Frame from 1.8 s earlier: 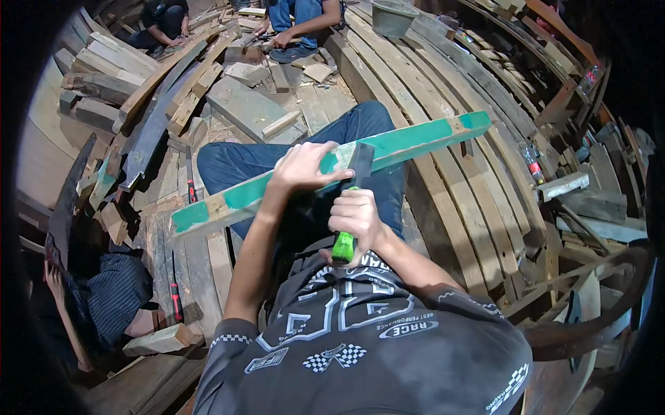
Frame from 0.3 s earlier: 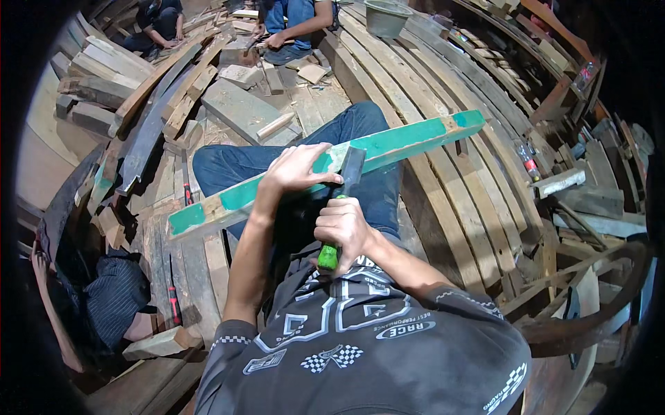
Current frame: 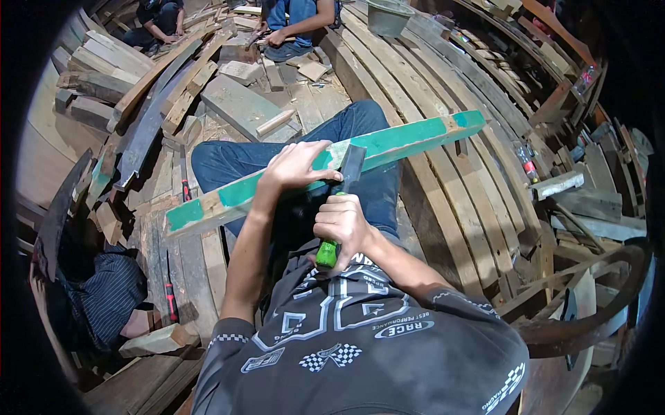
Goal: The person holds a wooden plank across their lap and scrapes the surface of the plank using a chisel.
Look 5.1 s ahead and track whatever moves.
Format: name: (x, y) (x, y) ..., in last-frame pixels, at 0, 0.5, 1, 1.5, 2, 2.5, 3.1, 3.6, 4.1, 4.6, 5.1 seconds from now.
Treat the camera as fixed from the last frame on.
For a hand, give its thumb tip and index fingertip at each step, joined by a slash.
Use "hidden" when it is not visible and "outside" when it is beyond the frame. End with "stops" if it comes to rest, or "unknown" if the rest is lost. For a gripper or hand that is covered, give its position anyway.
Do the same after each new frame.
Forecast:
chisel with green handle: (340, 204) (343, 204) (336, 204) (336, 204) (338, 203) (338, 207) (338, 202) (350, 194) (340, 199) (376, 182) (356, 201)
left hand: (337, 175)/(328, 141) (340, 179)/(326, 141) (334, 177)/(325, 141) (333, 177)/(327, 143) (336, 179)/(326, 143) (338, 182)/(326, 144) (335, 177)/(324, 143) (314, 127)/(317, 131) (309, 125)/(317, 134) stops
right hand: (321, 254)/(328, 232) (327, 256)/(331, 231) (314, 254)/(326, 233) (312, 252)/(325, 234) (316, 254)/(328, 233) (317, 257)/(329, 237) (318, 253)/(328, 232) (326, 243)/(340, 217) (326, 242)/(335, 223) (361, 221)/(368, 203) (338, 244)/(348, 229)

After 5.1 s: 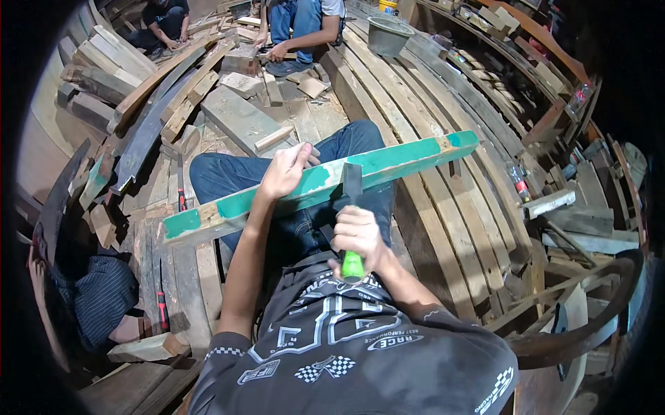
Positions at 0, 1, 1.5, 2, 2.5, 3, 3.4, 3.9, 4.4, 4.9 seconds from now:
chisel with green handle: (353, 220) (344, 218) (358, 208) (359, 207) (368, 203) (405, 181) (412, 189) (400, 204) (391, 211) (376, 201)
left hand: (310, 142)/(315, 153) (311, 145)/(316, 156) (312, 145)/(316, 157) (312, 144)/(315, 154) (311, 145)/(316, 158) (311, 144)/(315, 155) (313, 147)/(316, 156) (327, 195)/(318, 156) (323, 193)/(319, 159) (320, 192)/(317, 160)
right hand: (334, 261)/(344, 247) (327, 255)/(339, 240) (330, 244)/(344, 233) (335, 241)/(348, 230) (354, 238)/(365, 223) (449, 202)/(434, 193) (447, 219)/(429, 205) (408, 238)/(400, 219) (385, 243)/(387, 227) (364, 230)/(371, 218)

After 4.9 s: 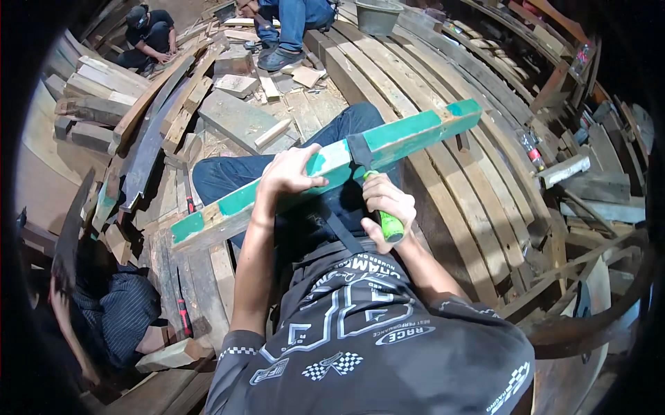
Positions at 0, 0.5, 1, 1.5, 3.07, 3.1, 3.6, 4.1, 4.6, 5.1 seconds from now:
chisel with green handle: (375, 187) (388, 195) (378, 185) (380, 190) (387, 200) (384, 201) (381, 183) (390, 182) (389, 187) (399, 180)
right hand: (366, 219)/(373, 205) (382, 222)/(387, 210) (372, 222)/(380, 212) (364, 220)/(375, 212) (373, 228)/(383, 219) (372, 228)/(381, 219) (366, 215)/(377, 208) (373, 209)/(385, 203) (371, 216)/(385, 206) (383, 203)/(398, 197)

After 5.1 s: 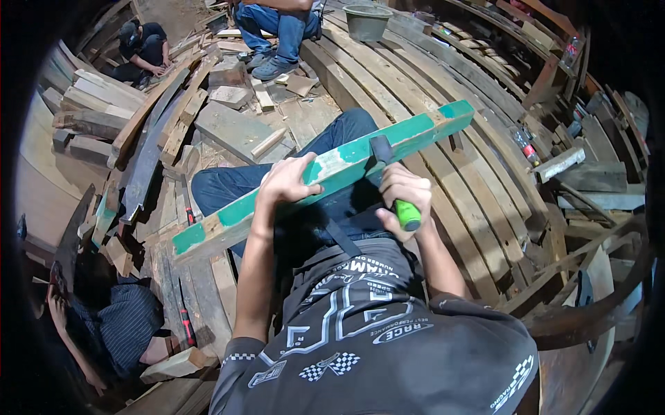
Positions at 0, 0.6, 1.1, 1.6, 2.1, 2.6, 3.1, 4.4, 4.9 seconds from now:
chisel with green handle: (394, 182) (404, 165) (398, 175) (393, 168) (391, 186) (382, 190) (379, 170) (380, 193) (373, 190)
right hand: (379, 205)/(393, 198) (393, 193)/(404, 184) (379, 201)/(393, 193) (381, 196)/(383, 190) (381, 211)/(387, 203) (372, 215)/(378, 207) (366, 199)/(374, 191) (370, 223)/(377, 213) (362, 224)/(371, 215)

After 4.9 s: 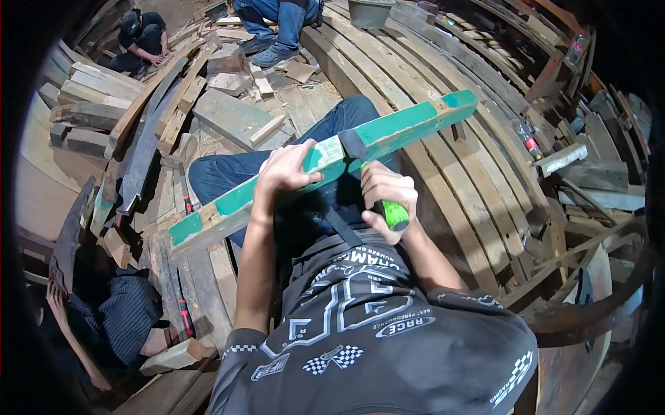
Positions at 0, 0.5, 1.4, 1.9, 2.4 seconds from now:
chisel with green handle: (374, 178) (373, 174) (368, 175) (368, 175) (360, 175)
right hand: (363, 213)/(372, 203) (362, 209)/(370, 199) (348, 204)/(352, 199) (339, 197)/(352, 184) (326, 193)/(340, 190)

